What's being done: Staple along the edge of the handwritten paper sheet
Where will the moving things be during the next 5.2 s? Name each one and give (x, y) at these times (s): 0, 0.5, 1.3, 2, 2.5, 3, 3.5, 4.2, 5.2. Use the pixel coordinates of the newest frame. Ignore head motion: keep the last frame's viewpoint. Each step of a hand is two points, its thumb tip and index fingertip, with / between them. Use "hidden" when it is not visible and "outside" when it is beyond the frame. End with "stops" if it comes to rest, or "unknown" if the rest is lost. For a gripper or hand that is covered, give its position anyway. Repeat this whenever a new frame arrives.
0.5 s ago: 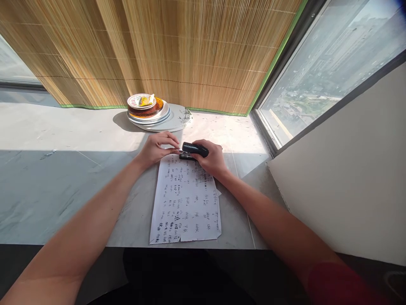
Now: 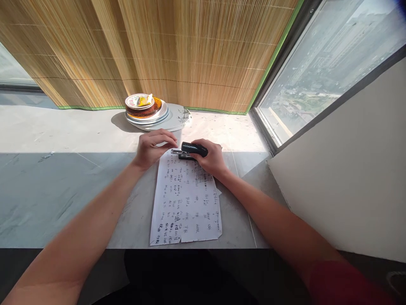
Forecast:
left hand: (179, 144)/(177, 147) (175, 142)/(177, 142) (181, 144)/(178, 138) (184, 150)/(181, 143) (184, 152)/(182, 146) (183, 156)/(181, 151) (183, 153)/(183, 150) (182, 153)/(182, 151) (184, 159)/(179, 152)

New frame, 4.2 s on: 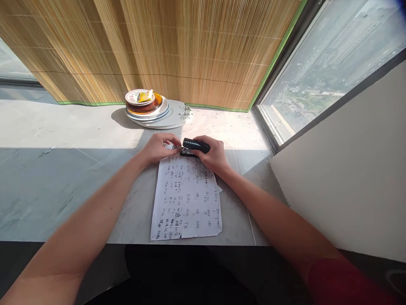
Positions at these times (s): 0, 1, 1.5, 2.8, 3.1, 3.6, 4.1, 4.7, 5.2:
black stapler with orange button: (195, 147) (193, 154) (188, 157) (203, 155) (224, 162) (223, 166) stops
left hand: (182, 150)/(182, 147) (185, 156)/(179, 149) (173, 137)/(170, 139) (170, 147)/(179, 147) (181, 153)/(187, 155) (198, 182)/(206, 175) (197, 186)/(208, 173) (197, 191)/(208, 178) (197, 190)/(210, 183)
right hand: (193, 150)/(192, 142) (191, 156)/(188, 148) (184, 160)/(183, 152) (197, 160)/(198, 154) (220, 166)/(220, 161) (217, 169)/(215, 164) (214, 174)/(212, 168) stops

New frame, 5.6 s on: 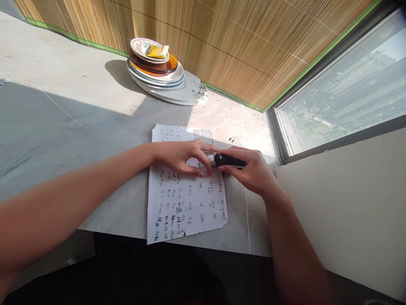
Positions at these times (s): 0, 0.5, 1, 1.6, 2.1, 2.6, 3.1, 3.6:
black stapler with orange button: (228, 162) (219, 167) (204, 169) (203, 170) (200, 171) (198, 172) (199, 173) (207, 179)
left hand: (206, 178)/(211, 177) (205, 156)/(214, 160) (203, 159)/(208, 161) (201, 160)/(209, 162) (202, 161)/(208, 163) (202, 160)/(208, 163) (201, 155)/(209, 158) (200, 153)/(209, 155)
right hand: (220, 165)/(214, 157) (214, 171)/(208, 158) (214, 170)/(211, 165) (216, 170)/(211, 164) (213, 171)/(208, 165) (212, 170)/(206, 166) (214, 170)/(202, 171) (212, 170)/(203, 169)

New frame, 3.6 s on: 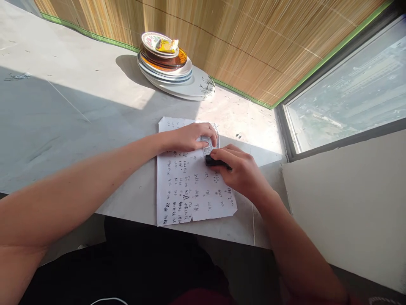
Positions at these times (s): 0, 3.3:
handwritten white paper sheet: (193, 170) (252, 180)
right hand: (220, 163)/(211, 163) (266, 148)/(259, 147)

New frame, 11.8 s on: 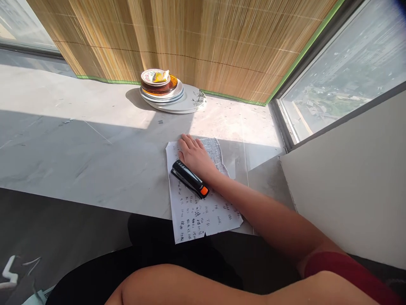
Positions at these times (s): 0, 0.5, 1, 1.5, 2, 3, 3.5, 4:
black stapler with orange button: (190, 179) (190, 179) (190, 179) (190, 179) (190, 179) (188, 155) (192, 156) (192, 156)
right hand: (179, 152)/(177, 143) (180, 152)/(177, 142) (180, 152)/(178, 142) (180, 152)/(176, 143) (179, 152)/(177, 144) (186, 158)/(176, 151) (210, 149)/(207, 147) (209, 149)/(215, 146)

